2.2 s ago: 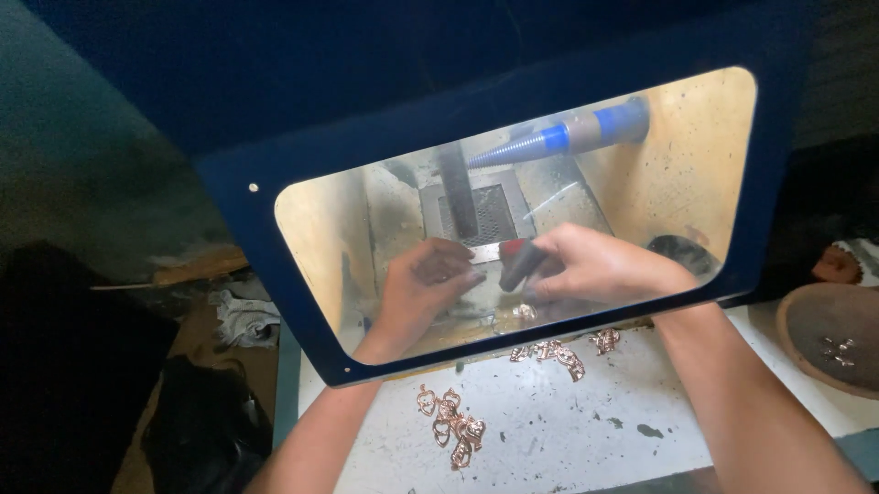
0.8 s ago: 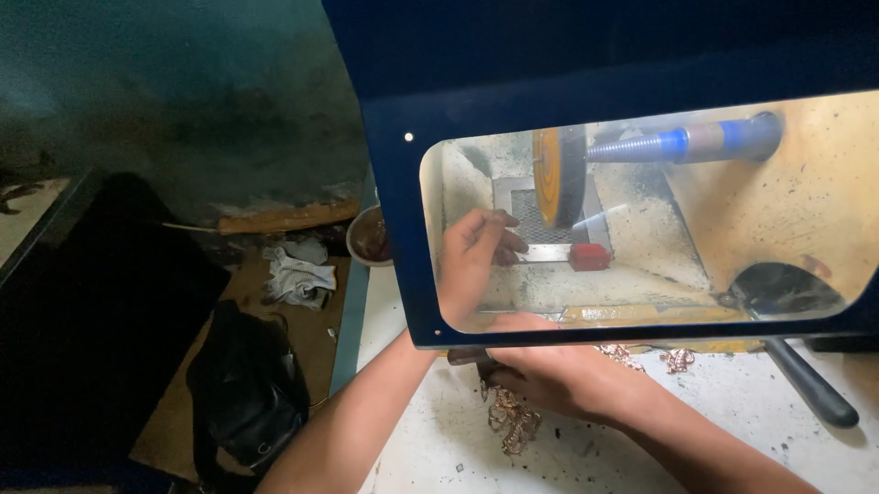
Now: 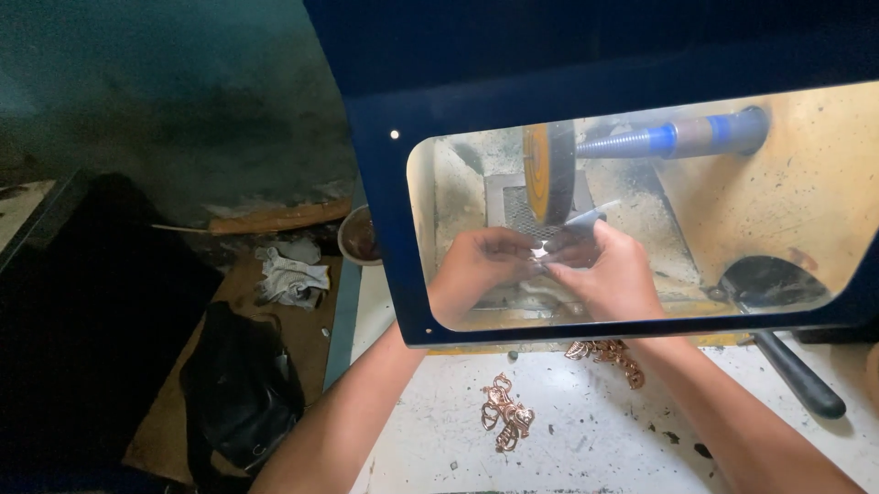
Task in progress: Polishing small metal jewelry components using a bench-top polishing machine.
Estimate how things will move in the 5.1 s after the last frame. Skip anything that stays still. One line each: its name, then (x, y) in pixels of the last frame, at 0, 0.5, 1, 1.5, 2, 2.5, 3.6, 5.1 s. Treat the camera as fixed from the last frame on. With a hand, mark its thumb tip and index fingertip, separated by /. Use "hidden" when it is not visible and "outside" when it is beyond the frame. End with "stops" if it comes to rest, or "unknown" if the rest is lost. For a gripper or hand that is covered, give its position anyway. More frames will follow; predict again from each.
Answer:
small rose-gold jewelry piece: (537, 257) (507, 236) (508, 234) (505, 236) (508, 231) stops
left hand: (539, 268)/(539, 244) (510, 241)/(508, 216) (511, 233)/(513, 216) (509, 234)/(513, 218) (514, 230)/(516, 215) (511, 231)/(517, 218) stops
right hand: (539, 268)/(554, 246) (513, 359)/(524, 333) (526, 366)/(532, 370) (525, 297)/(516, 266) (544, 243)/(555, 219) (544, 231)/(542, 208) (541, 236)/(556, 215) (550, 230)/(561, 210)

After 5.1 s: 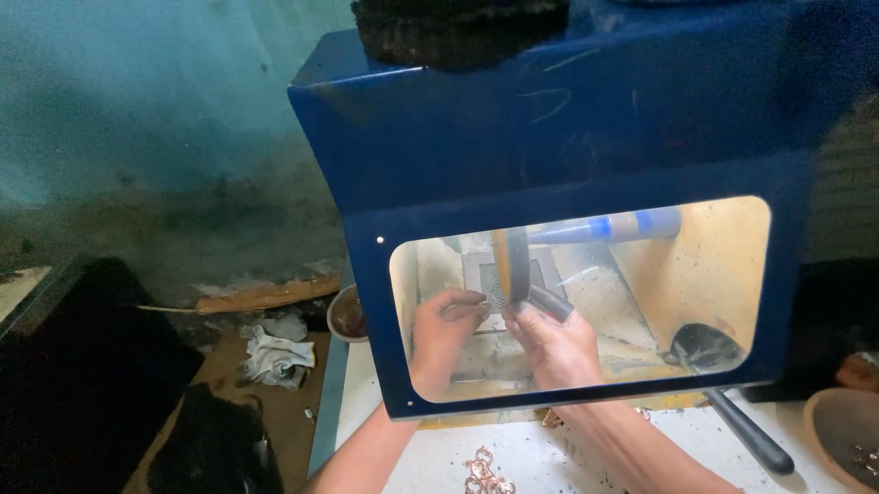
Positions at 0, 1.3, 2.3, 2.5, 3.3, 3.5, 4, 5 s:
small rose-gold jewelry piece: (483, 305) (501, 320) (499, 306) (502, 308) (499, 311) (503, 313) (505, 311) (498, 306)
left hand: (484, 305)/(488, 296) (501, 325)/(493, 301) (499, 307)/(483, 267) (499, 306)/(483, 266) (496, 317)/(482, 269) (499, 323)/(489, 271) (505, 313)/(474, 265) (496, 306)/(468, 266)
right hand: (512, 304)/(523, 285) (497, 332)/(506, 327) (500, 313)/(500, 317) (498, 311)/(499, 318) (492, 316)/(497, 334) (499, 323)/(503, 319) (509, 315)/(543, 283) (497, 305)/(531, 284)

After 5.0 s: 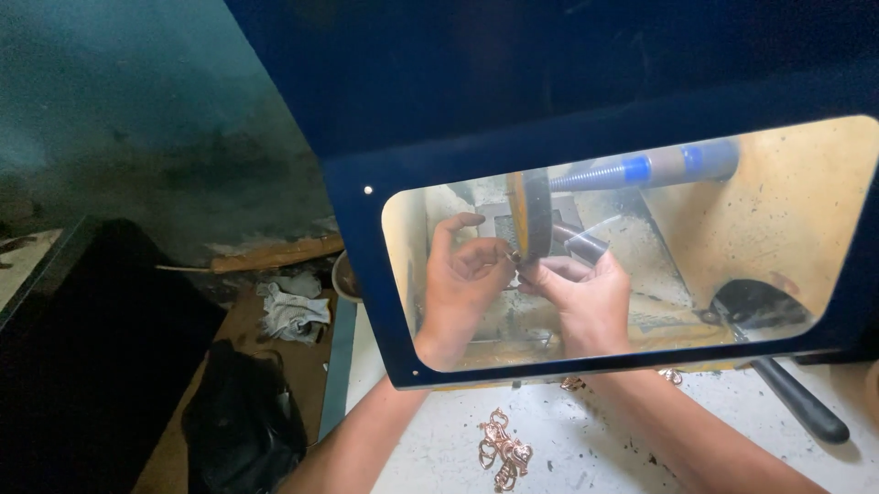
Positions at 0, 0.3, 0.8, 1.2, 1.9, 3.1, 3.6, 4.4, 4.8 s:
small rose-gold jewelry piece: (516, 262) (516, 266) (529, 268) (519, 269) (513, 261) (532, 268) (529, 268) (524, 272) (531, 275)
left hand: (514, 262)/(483, 218) (514, 276)/(481, 217) (524, 278)/(490, 228) (521, 266)/(489, 226) (509, 262)/(480, 223) (531, 272)/(496, 228) (528, 269)/(489, 231) (525, 283)/(481, 221) (530, 288)/(495, 229)
right hand: (515, 261)/(554, 236) (513, 265)/(551, 240) (533, 278)/(567, 226) (523, 267)/(560, 228) (506, 262)/(545, 233) (534, 268)/(571, 220) (533, 268)/(567, 227) (525, 277)/(561, 227) (532, 275)/(571, 225)

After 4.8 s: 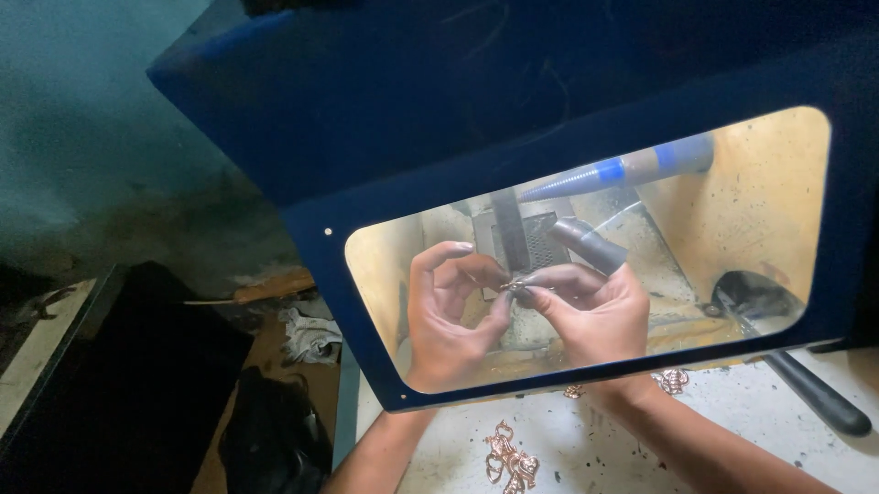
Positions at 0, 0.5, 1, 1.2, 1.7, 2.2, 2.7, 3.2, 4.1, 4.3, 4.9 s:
left hand: (515, 299)/(471, 244) (511, 291)/(473, 247) (511, 280)/(473, 251) (510, 278)/(471, 251) (511, 289)/(464, 245) (513, 292)/(466, 248) (519, 284)/(480, 251) (506, 280)/(469, 247) (511, 292)/(468, 244) (512, 287)/(469, 241) (517, 280)/(477, 248)
right hand: (515, 285)/(550, 231) (509, 284)/(544, 244) (507, 280)/(552, 222) (508, 275)/(553, 224) (503, 277)/(546, 226) (512, 287)/(542, 241) (513, 282)/(559, 227) (508, 272)/(552, 228) (509, 280)/(535, 244) (519, 283)/(553, 234) (521, 278)/(555, 226)

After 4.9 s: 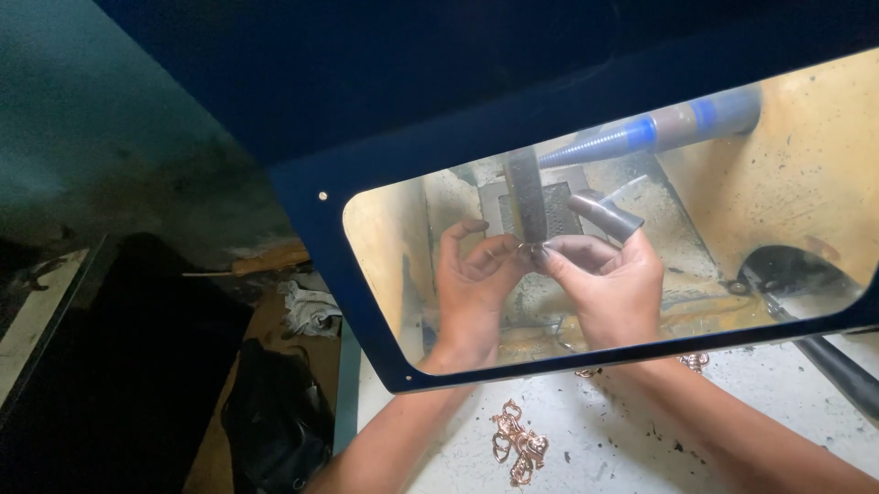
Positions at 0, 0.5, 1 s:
right hand: (536, 253)/(574, 196) (524, 251)/(566, 198) (516, 250)/(563, 199)

